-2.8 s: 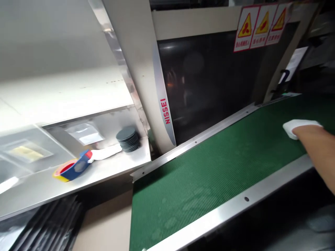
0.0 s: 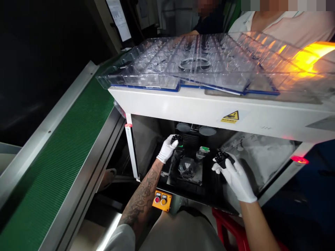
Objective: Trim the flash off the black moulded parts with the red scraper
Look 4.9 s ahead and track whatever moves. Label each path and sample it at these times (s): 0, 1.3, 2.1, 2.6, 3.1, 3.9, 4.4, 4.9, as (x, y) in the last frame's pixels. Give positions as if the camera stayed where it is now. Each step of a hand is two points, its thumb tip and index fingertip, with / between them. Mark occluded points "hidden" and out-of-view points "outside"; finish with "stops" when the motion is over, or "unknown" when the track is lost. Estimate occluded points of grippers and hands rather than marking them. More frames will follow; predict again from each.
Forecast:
black moulded part: (220, 160) (207, 145) hidden hidden hidden hidden hidden hidden
left hand: (179, 141)/(179, 137) (166, 152)/(165, 143) (162, 162)/(162, 153) (163, 160)/(162, 151) (158, 166)/(158, 157) (153, 185)/(152, 175) (146, 226)/(148, 214) outside
right hand: (226, 160)/(220, 156) (204, 148)/(206, 142) (206, 149)/(208, 142) (201, 152)/(199, 147) (201, 152)/(199, 145) (176, 138)/(183, 140) (161, 143)/(171, 147) (146, 222)/(144, 212)

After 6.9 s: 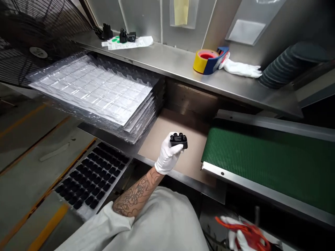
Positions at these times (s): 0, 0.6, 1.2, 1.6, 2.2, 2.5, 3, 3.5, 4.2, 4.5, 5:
black moulded part: (178, 141) (172, 148) (164, 153) (183, 158) (180, 159) (175, 164) (167, 165) (167, 167) (168, 168) (169, 165) (167, 167)
red-handled scraper tool: (250, 234) (253, 224) (196, 206) (204, 203) (213, 211) (204, 200) (192, 193) (208, 191) (195, 197) (197, 192) (202, 197)
left hand: (184, 146)/(179, 140) (183, 156)/(182, 140) (170, 150)/(172, 151) (182, 152)/(188, 155) (186, 163)/(188, 156) (173, 165)/(181, 161) (166, 163)/(174, 159) (172, 170)/(178, 160) (166, 168)/(175, 164) (169, 169)/(172, 163) (169, 172)/(170, 167)
right hand: (239, 232)/(227, 220) (230, 218)/(230, 224) (191, 207)/(198, 213) (201, 207)/(206, 216) (214, 216)/(216, 222) (214, 216)/(211, 216) (214, 206)/(206, 205) (222, 206)/(218, 210) (217, 208)/(212, 211) (216, 210)/(210, 212) (217, 209)/(216, 215)

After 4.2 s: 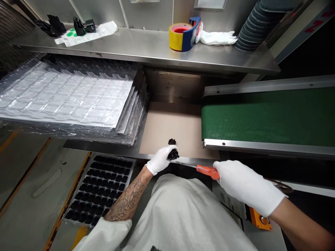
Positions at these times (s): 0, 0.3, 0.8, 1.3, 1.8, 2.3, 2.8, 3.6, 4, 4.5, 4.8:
black moulded part: (173, 154) (174, 152) (172, 154) (171, 155) (166, 153) (167, 153) (161, 146) (165, 150) (166, 159) (165, 159) (165, 157)
red-handled scraper tool: (206, 171) (206, 166) (211, 169) (202, 168) (212, 169) (197, 167) (202, 169) (204, 178) (194, 175) (198, 170) (197, 171)
left hand: (171, 156)/(178, 149) (174, 156)/(175, 149) (176, 158)/(175, 154) (173, 155)/(172, 151) (171, 153)/(168, 149) (168, 152)/(168, 149) (160, 144)/(164, 144) (171, 153)/(167, 149) (165, 158)/(168, 155) (164, 160)/(166, 157) (169, 158)/(166, 155)
right hand: (227, 171)/(223, 176) (227, 173)/(222, 177) (227, 173)/(228, 178) (224, 175)/(221, 177) (229, 177)/(224, 179) (216, 171)/(213, 174) (209, 176)/(208, 179) (213, 183)/(211, 187) (203, 180)/(202, 183) (206, 172)/(208, 178) (207, 178)/(207, 181)

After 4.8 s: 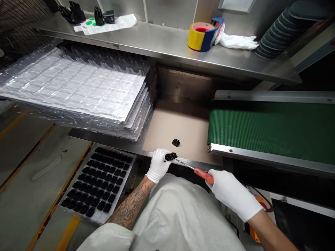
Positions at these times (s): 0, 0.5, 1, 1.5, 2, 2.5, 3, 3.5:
black moulded part: (171, 156) (171, 149) (176, 151) (177, 151) (171, 149) (165, 149) (172, 150) (172, 153)
red-handled scraper tool: (203, 175) (209, 180) (208, 178) (212, 175) (215, 173) (211, 177) (212, 185) (201, 174)
left hand: (174, 158)/(172, 155) (171, 149)/(173, 149) (177, 150)/(176, 148) (179, 154)/(177, 146) (175, 152)/(171, 146) (166, 151)/(164, 146) (177, 152)/(172, 148) (171, 153)/(171, 153)
right hand: (213, 183)/(212, 187) (211, 185)/(212, 191) (213, 182)/(216, 188) (218, 180)/(220, 185) (221, 180)/(222, 185) (212, 180)/(215, 185) (214, 187)/(216, 195) (210, 183)/(210, 184)

